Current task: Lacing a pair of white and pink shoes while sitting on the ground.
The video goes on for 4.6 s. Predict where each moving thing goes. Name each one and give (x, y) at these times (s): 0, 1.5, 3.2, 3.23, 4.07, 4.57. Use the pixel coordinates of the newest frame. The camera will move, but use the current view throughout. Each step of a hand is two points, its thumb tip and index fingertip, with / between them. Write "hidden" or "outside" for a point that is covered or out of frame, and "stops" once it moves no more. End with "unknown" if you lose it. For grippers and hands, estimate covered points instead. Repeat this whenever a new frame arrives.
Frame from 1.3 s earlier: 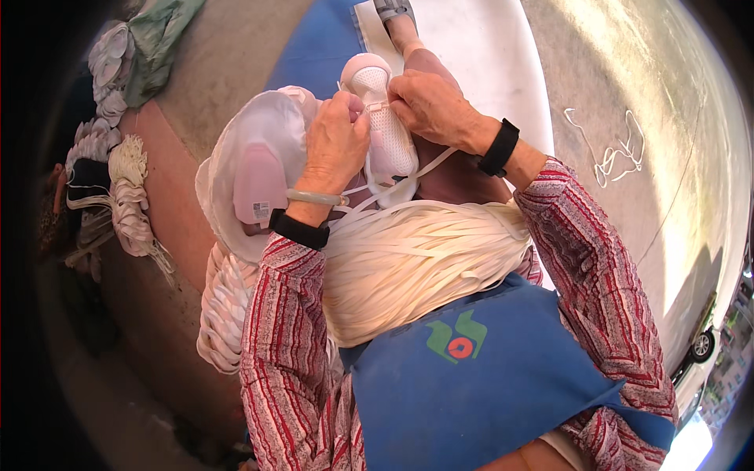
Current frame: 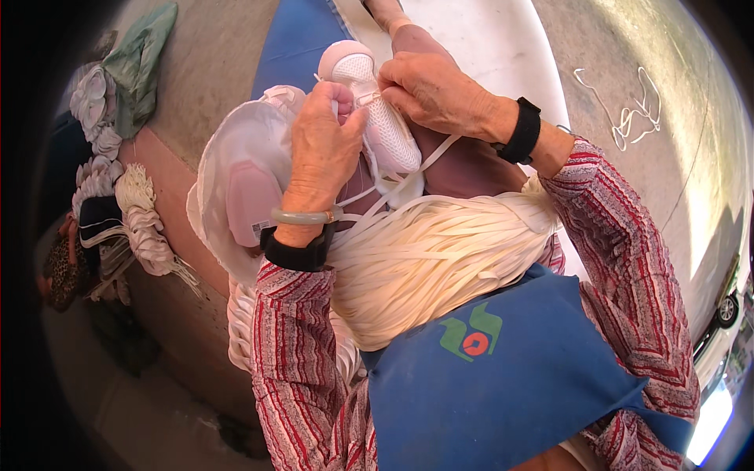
white and pink shoe upper: (379, 121) (389, 134) (385, 150) (386, 153) (383, 135) (383, 135)
flat white shoelace: (368, 99) (367, 102) (352, 127) (350, 128) (348, 102) (332, 80)
left hand: (362, 108)/(348, 101) (357, 105)/(350, 101) (335, 132)/(334, 137) (336, 130)/(336, 135) (344, 111)/(352, 113) (341, 93)/(364, 100)
right hand: (386, 94)/(392, 89) (381, 90)/(375, 80) (353, 129)/(339, 120) (355, 130)/(344, 123) (350, 102)/(335, 99) (368, 73)/(360, 86)

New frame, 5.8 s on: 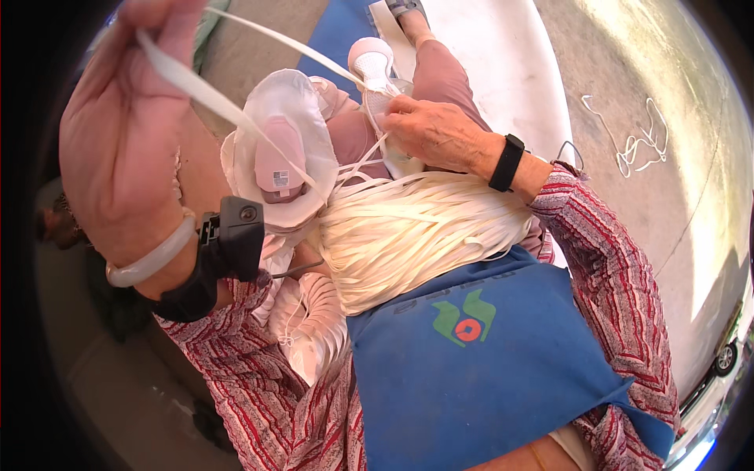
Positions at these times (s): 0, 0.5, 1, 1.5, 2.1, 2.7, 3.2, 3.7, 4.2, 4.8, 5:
white and pink shoe upper: (382, 106) (386, 106) (384, 109) (380, 121) stops
flat white shoelace: (224, 104) (258, 79) (297, 57) (337, 39) (367, 47) (310, 155) (322, 140) (367, 107) (376, 104) (368, 108) (374, 105)
right hand: (405, 139)/(391, 123) (408, 123)/(406, 113) (404, 111)/(399, 105) (365, 45)/(357, 20) (363, 70)/(351, 70) (443, 172)/(443, 168) (623, 21)/(608, 14) (625, 37)/(615, 27) (406, 110)/(411, 110) (407, 104)/(405, 102) (408, 104)/(405, 101)

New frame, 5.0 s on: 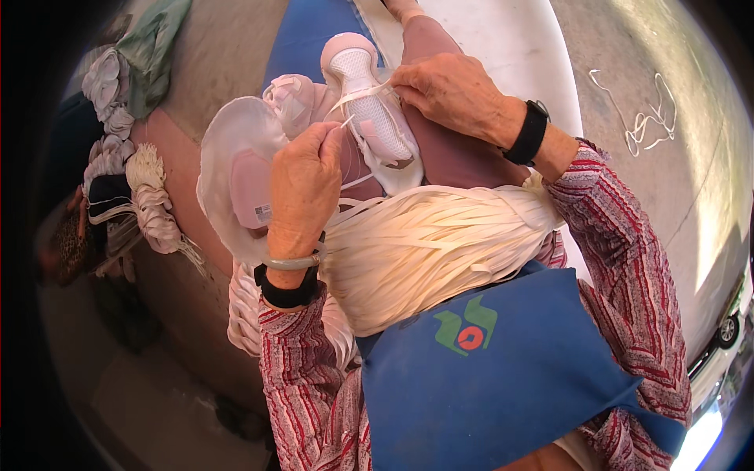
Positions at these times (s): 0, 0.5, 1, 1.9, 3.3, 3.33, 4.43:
flat white shoelace: (359, 95) (355, 98) (355, 98) (359, 97) (360, 98) (359, 100) (376, 99)
left hand: (335, 129)/(335, 127) (327, 112)/(327, 112) (322, 108)/(325, 117) (340, 102)/(340, 107) (346, 120)/(340, 103) (345, 118)/(338, 101) (377, 113)/(364, 110)
right hand: (404, 90)/(400, 85) (391, 86)/(395, 85) (391, 86)/(392, 87) (383, 92)/(390, 91) (396, 107)/(404, 98) (395, 108)/(404, 99) (402, 107)/(398, 100)

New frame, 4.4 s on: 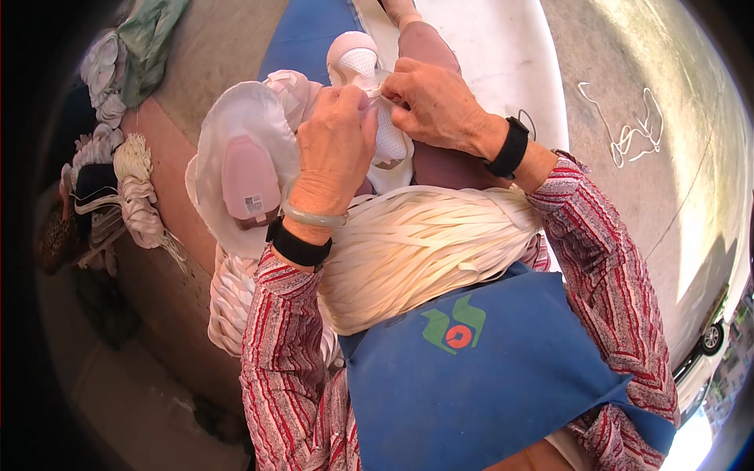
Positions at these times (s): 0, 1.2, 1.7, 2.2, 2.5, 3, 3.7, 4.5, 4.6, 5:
white and pink shoe upper: (377, 112) (360, 106) (358, 93) (363, 105) (370, 114) (370, 112) (374, 111) (366, 113) (366, 111) (358, 113)
flat white shoelace: (372, 97) (357, 107) (351, 95) (350, 99) (358, 97) (356, 120) (356, 109) (441, 103) (436, 106) (360, 104)
left hand: (372, 110)/(359, 107) (350, 120)/(334, 98) (347, 118)/(338, 102) (344, 120)/(338, 101) (344, 118)/(338, 100) (335, 81)/(313, 61) (345, 56)/(340, 59) (342, 57)/(317, 55) (343, 55)/(308, 49) (355, 59)/(319, 42)
right hand: (397, 106)/(393, 99) (367, 135)/(373, 130) (361, 115)/(374, 108) (372, 114)/(380, 108) (382, 123)/(393, 109) (384, 132)/(398, 125) (386, 86)/(404, 121) (627, 83)/(625, 109) (527, 78)/(525, 89) (385, 113)/(392, 105)

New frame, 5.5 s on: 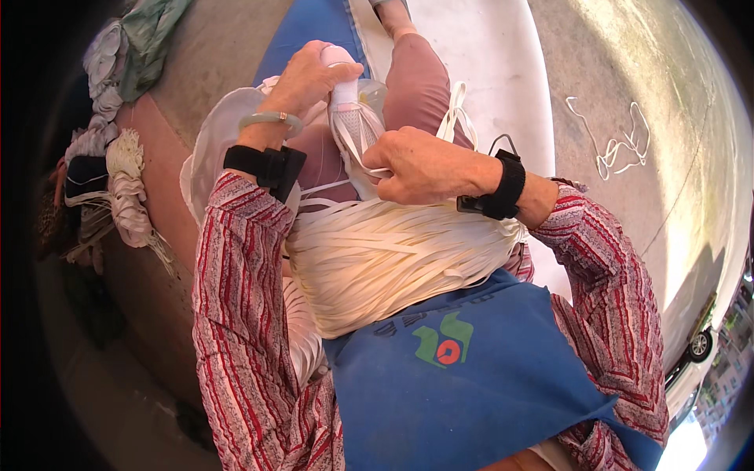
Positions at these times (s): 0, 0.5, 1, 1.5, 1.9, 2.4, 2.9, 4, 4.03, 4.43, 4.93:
flat white shoelace: (368, 165) (368, 155) (376, 162) (367, 169) (356, 149) (351, 125) (368, 129) (374, 170) (375, 170) (384, 163) (356, 126)
left hand: (359, 63)/(342, 58) (362, 123)/(368, 148) (369, 129)/(377, 139) (369, 147)/(370, 157) (367, 158)/(361, 164) (363, 135)/(345, 126) (327, 110)/(342, 120) (386, 190)/(395, 209) (389, 190)/(396, 210) (400, 195)/(405, 213) (346, 110)/(367, 112)
right hand: (384, 178)/(397, 170) (382, 173)/(393, 165) (376, 101)/(380, 100) (374, 91)/(380, 94) (391, 143)/(398, 132) (389, 117)/(391, 103) (411, 91)/(420, 96) (365, 134)/(386, 123) (362, 136)/(384, 121) (371, 135)/(374, 136) (349, 175)/(356, 176)

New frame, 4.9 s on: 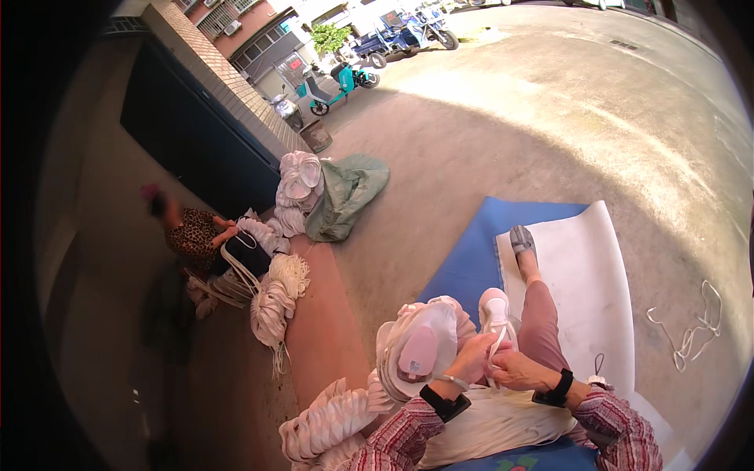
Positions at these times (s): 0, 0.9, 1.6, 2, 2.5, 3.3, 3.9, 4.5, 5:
flat white shoelace: (498, 344) (487, 373) (494, 343) (492, 348) (505, 352) (511, 350) (490, 329) (499, 331) (501, 327)
left hand: (494, 332)/(506, 337) (491, 340)/(495, 342) (491, 349)/(492, 358) (490, 357)/(488, 368) (514, 372)/(513, 369) (525, 371)/(520, 378) (356, 364)/(358, 386) (249, 376)/(256, 372) (481, 335)/(482, 337)
right hand: (487, 372)/(490, 374) (501, 466)/(508, 454) (541, 330)/(537, 334) (539, 314)/(535, 320) (516, 336)/(512, 346) (510, 335)/(504, 348) (541, 323)/(546, 336) (570, 316)/(572, 321) (542, 323)/(544, 317)

